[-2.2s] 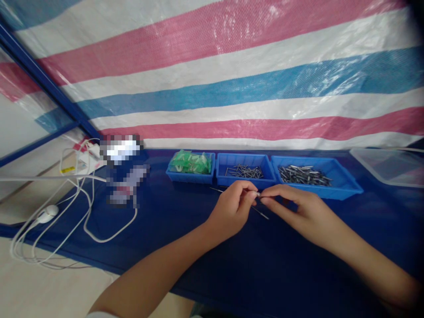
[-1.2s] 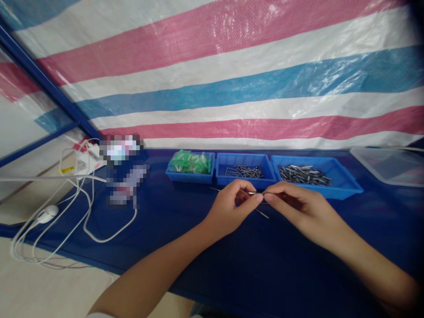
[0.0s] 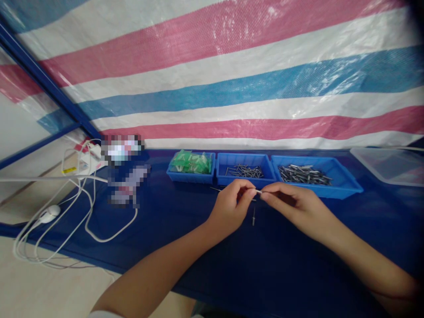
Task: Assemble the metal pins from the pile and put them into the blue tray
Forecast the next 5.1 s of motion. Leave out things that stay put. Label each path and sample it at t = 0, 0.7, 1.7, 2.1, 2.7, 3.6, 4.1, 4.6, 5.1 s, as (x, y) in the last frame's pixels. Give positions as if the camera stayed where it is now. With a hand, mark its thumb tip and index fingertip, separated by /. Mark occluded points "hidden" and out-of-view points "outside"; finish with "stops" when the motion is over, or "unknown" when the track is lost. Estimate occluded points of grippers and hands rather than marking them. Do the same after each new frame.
thin metal pin: (254, 216) (254, 216) (254, 216) (271, 220) (257, 192) (261, 201) (273, 175) hidden hidden
thin metal pin: (217, 189) (217, 189) (217, 189) (217, 189) (217, 189) (217, 189) (217, 189) (220, 191) (225, 194)
left hand: (254, 192)/(256, 193) (265, 201)/(260, 198) (271, 222)/(278, 214) (270, 220)/(268, 217) (262, 195)/(259, 196) (271, 209)/(266, 207) (258, 193)/(258, 196) (220, 189)/(220, 191) (225, 196)/(221, 195)
right hand: (262, 198)/(257, 198) (266, 198)/(264, 198) (306, 171)/(306, 169) (298, 174)/(297, 173) (261, 201)/(257, 199) (265, 202)/(262, 203) (285, 180)/(280, 182) (308, 168)/(309, 168) (278, 187)/(276, 189)

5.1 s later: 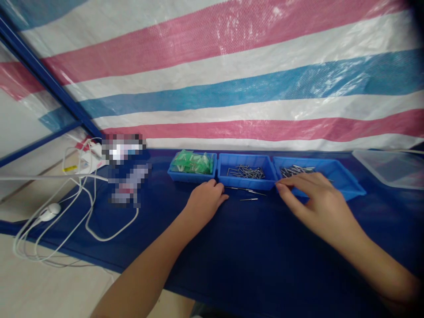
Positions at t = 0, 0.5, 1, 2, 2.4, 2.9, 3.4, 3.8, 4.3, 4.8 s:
thin metal pin: (227, 194) (232, 197) (256, 200) (264, 184) hidden hidden hidden hidden hidden hidden
thin metal pin: (249, 200) (249, 200) hidden hidden hidden hidden (260, 193) (262, 194) (265, 189) hidden
left hand: (226, 197)/(222, 196) (227, 201)/(231, 201) (253, 206)/(257, 205) (264, 207)/(260, 198) (278, 224)/(281, 213) (258, 206)/(265, 205) (261, 194)/(265, 185) (262, 193)/(264, 191) (259, 192)/(260, 191) (263, 216)/(262, 204)
right hand: (280, 188)/(278, 190) (259, 204)/(257, 201) (261, 198)/(258, 200) (273, 192)/(271, 195) (306, 171)/(310, 172) (280, 191)/(274, 192) (261, 204)/(256, 198) (258, 203)/(252, 202) (267, 195)/(264, 192) (312, 168)/(314, 168)

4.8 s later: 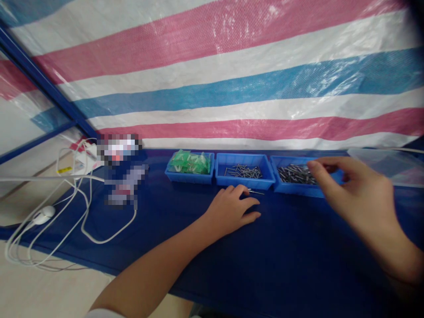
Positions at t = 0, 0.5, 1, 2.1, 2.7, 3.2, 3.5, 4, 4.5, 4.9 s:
thin metal pin: (256, 192) (256, 192) (255, 192) (263, 195) (297, 158) hidden hidden hidden hidden hidden
thin metal pin: hidden hidden hidden hidden hidden (254, 190) (247, 195) (254, 195) (258, 190) (260, 188)
left hand: (261, 215)/(259, 204) (251, 205)/(257, 205) (250, 186)/(256, 181) (268, 201)/(263, 196) (266, 205)/(265, 202) (246, 198)/(245, 191) (245, 197)/(241, 196) (253, 192)/(253, 187) (255, 191)/(257, 188) (254, 189)/(256, 190)
right hand: (308, 168)/(310, 167) (303, 172)/(302, 172) (261, 202)/(258, 201) (269, 197)/(268, 195) (305, 169)/(304, 171) (284, 180)/(282, 179) (267, 193)/(265, 196) (257, 201)/(250, 202) (260, 197)/(256, 194) (266, 195)/(266, 195)

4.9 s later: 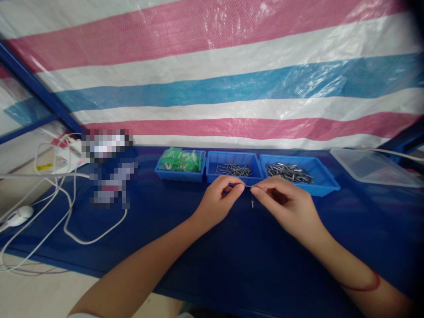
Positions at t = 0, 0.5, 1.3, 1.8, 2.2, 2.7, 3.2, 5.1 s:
thin metal pin: (252, 202) (252, 202) (252, 206) (246, 193) (249, 188) (249, 193) (244, 190) hidden
left hand: (243, 187)/(245, 188) (265, 218)/(269, 208) (254, 208)/(259, 206) (245, 188)/(251, 190) (249, 195)/(254, 186) (258, 202)/(254, 199) (252, 194)/(247, 193) (264, 229)/(246, 227)
right hand: (254, 193)/(254, 193) (314, 162)/(316, 164) (265, 188)/(265, 193) (250, 197)/(245, 195) (256, 191)/(255, 188) (253, 196)/(252, 196) (256, 195)/(254, 195) (231, 230)/(228, 228)

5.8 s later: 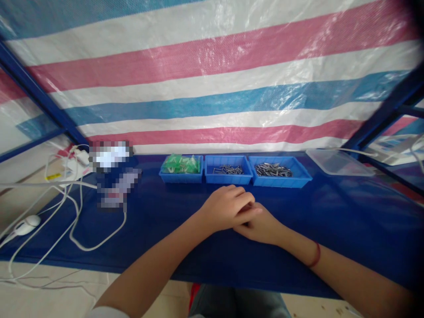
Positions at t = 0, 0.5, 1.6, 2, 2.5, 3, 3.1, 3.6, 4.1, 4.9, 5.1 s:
blue plastic tray (for green packets): (182, 175) (182, 175) (201, 212) (250, 200) (242, 196) (252, 198) (254, 198) (308, 186) (225, 136) (180, 168) (181, 168)
bunch of green plastic packets: (182, 164) (182, 164) (198, 211) (236, 196) (218, 197) (221, 204) (221, 203) (240, 208) (243, 212) (236, 211) (236, 212)
left hand: (255, 209)/(246, 208) (187, 188)/(188, 181) (200, 222)/(193, 192) (233, 207)/(222, 179) (221, 203)/(210, 177) (227, 212)/(231, 192) (228, 213)/(234, 192) (246, 225)/(241, 194) (210, 176)/(208, 167) (172, 179)/(186, 172) (174, 179)/(189, 171)
right hand: (232, 221)/(232, 223) (227, 216)/(241, 226) (219, 240)/(214, 193) (260, 219)/(257, 179) (229, 216)/(234, 182) (242, 213)/(241, 181) (246, 214)/(243, 182) (293, 206)/(291, 166) (279, 208)/(284, 150) (261, 262)/(247, 206) unknown

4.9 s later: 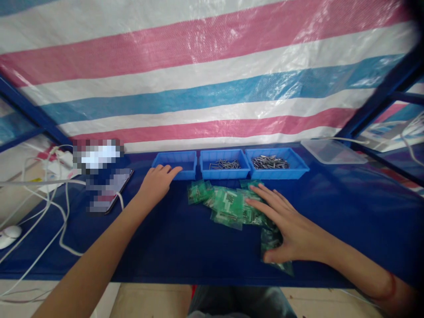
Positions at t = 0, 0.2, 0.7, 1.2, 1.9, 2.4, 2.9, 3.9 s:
bunch of green plastic packets: (235, 208) (235, 209) (235, 212) (239, 216) (230, 216) (230, 213) (230, 208) (237, 211)
blue plastic tray of thin metal pins: (225, 164) (225, 164) (225, 164) (225, 164) (225, 164) (225, 164) (225, 164) (250, 153)
left hand: (167, 178)/(181, 170) (168, 177)/(184, 168) (223, 235)/(227, 198) (217, 230)/(230, 212) (225, 231)/(202, 179) (217, 208)/(215, 197) (228, 215)/(223, 194) (215, 195)/(216, 185)

